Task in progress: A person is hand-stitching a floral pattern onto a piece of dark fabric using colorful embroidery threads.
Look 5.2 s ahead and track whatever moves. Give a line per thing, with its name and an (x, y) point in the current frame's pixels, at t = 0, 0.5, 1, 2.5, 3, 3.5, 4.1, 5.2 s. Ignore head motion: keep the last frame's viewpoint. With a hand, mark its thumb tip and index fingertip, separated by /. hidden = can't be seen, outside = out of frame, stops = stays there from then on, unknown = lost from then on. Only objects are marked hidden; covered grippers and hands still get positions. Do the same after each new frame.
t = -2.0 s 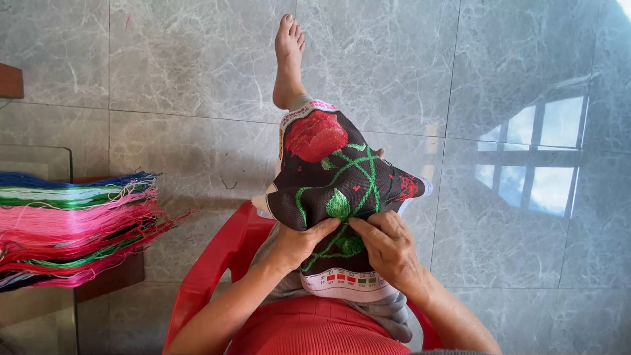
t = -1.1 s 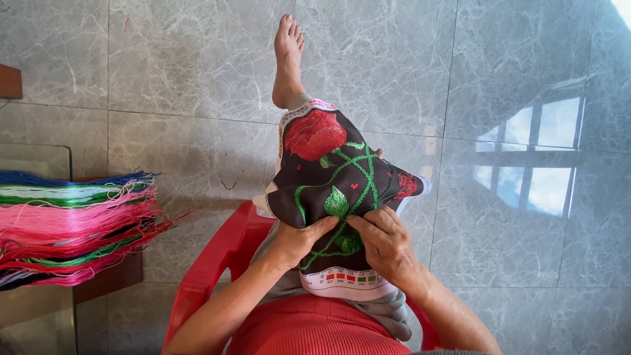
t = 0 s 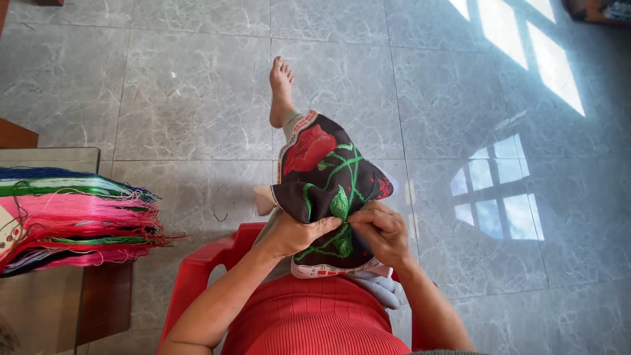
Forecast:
needle with dark green thread: (346, 221) (350, 227) (349, 219) hidden (366, 193) (342, 197) (352, 200) (334, 206)
left hand: (346, 216)/(337, 206) (351, 221)/(344, 207) (352, 212)/(343, 202) (328, 193)/(313, 177) (334, 199)/(324, 179) (328, 196)/(310, 175) (331, 200)/(322, 179) (332, 203)/(327, 182)

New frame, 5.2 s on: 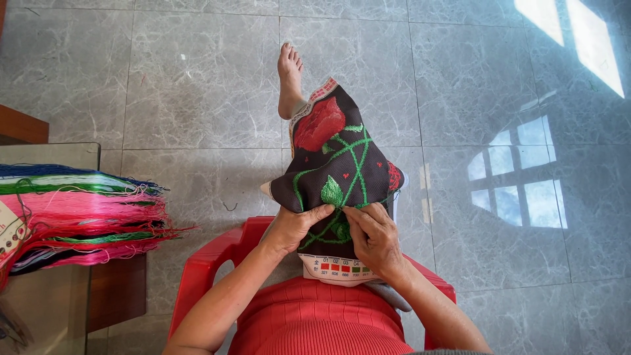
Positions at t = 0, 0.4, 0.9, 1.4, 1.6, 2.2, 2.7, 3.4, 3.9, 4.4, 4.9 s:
needle with dark green thread: (341, 208) (340, 208) (340, 208) (341, 207) (340, 208) (340, 209) (338, 207) (344, 210) (331, 204) (365, 87) (507, 72)
left hand: (338, 205)/(333, 182) (339, 205)/(333, 185) (338, 207)/(328, 195) (338, 205)/(327, 185) (341, 206)/(331, 187) (340, 209)/(334, 189) (340, 208)/(333, 195) (346, 215)/(337, 192) (344, 213)/(337, 192) (333, 208)/(326, 180) (332, 210)/(327, 184)
right hand: (351, 212)/(343, 207) (350, 213)/(343, 209) (347, 212)/(340, 208) (349, 211)/(343, 206) (351, 211)/(343, 207) (352, 211)/(342, 208) (351, 209)/(340, 206) (352, 212)/(347, 208) (336, 208)/(332, 205) (369, 74)/(369, 79) (612, 6)/(616, 14)

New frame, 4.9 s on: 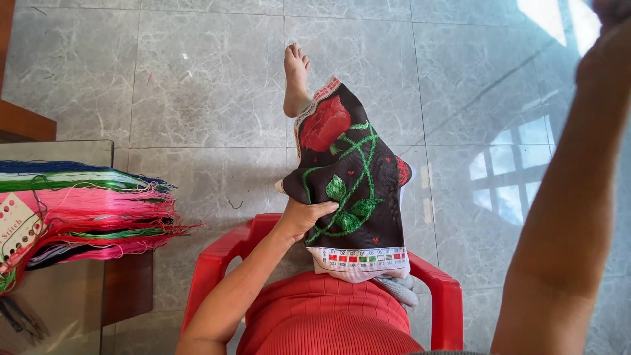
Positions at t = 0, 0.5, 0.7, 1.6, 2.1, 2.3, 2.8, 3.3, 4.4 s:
needle with dark green thread: (513, 71) (376, 167) (387, 169) (353, 201) (366, 176) (393, 176) (354, 208) stops
right hand: (618, 6)/(622, 14) (392, 178)/(391, 152) (369, 185)/(381, 170) (354, 199)/(352, 195) (372, 175)/(371, 172) (391, 187)/(392, 179) (365, 210)/(357, 204) stops

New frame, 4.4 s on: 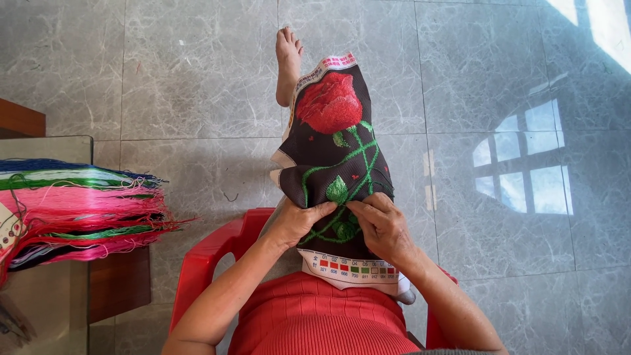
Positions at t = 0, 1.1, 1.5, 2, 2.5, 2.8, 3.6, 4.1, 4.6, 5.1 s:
needle with dark green thread: (344, 204) (344, 204) (344, 206) (344, 207) (345, 211) (339, 204) (411, 268) (464, 316) (353, 205) (344, 204)
left hand: (338, 202)/(335, 180) (340, 201)/(335, 179) (343, 201)/(338, 179) (343, 206)/(340, 183) (346, 208)/(345, 188) (349, 205)/(346, 188) (334, 198)/(318, 176) (345, 201)/(330, 171) (342, 203)/(329, 171) (340, 200)/(333, 178)
right hand: (356, 206)/(347, 203) (359, 204)/(346, 203) (356, 204)/(345, 202) (357, 207)/(348, 206) (345, 212)/(347, 207) (342, 209)/(339, 205) unknown

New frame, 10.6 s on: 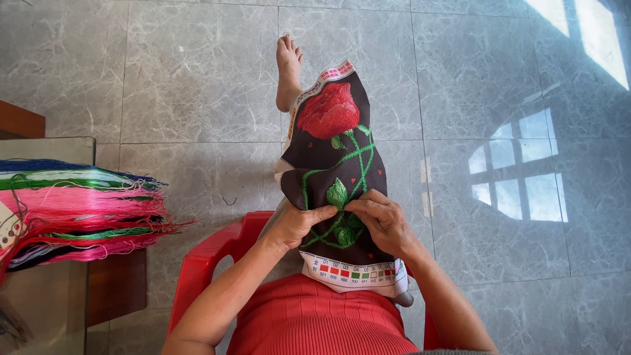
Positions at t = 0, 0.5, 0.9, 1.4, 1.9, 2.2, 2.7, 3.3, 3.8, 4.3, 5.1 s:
needle with dark green thread: (342, 209) (343, 210) (327, 203) (393, 41) (358, 166) (346, 212) (339, 206) (338, 205) (337, 205) (339, 205) (341, 213)
left hand: (341, 205)/(338, 185) (346, 207)/(342, 186) (336, 201)/(329, 182) (331, 199)/(320, 179) (336, 199)/(317, 175) (341, 204)/(329, 179) (337, 203)/(329, 180) (336, 202)/(327, 179) (335, 203)/(318, 179) (337, 200)/(329, 180) (341, 210)/(338, 191)
right hand: (357, 205)/(344, 206) (345, 210)/(346, 205) (335, 201)/(328, 204) (423, 12)/(415, 26) unknown

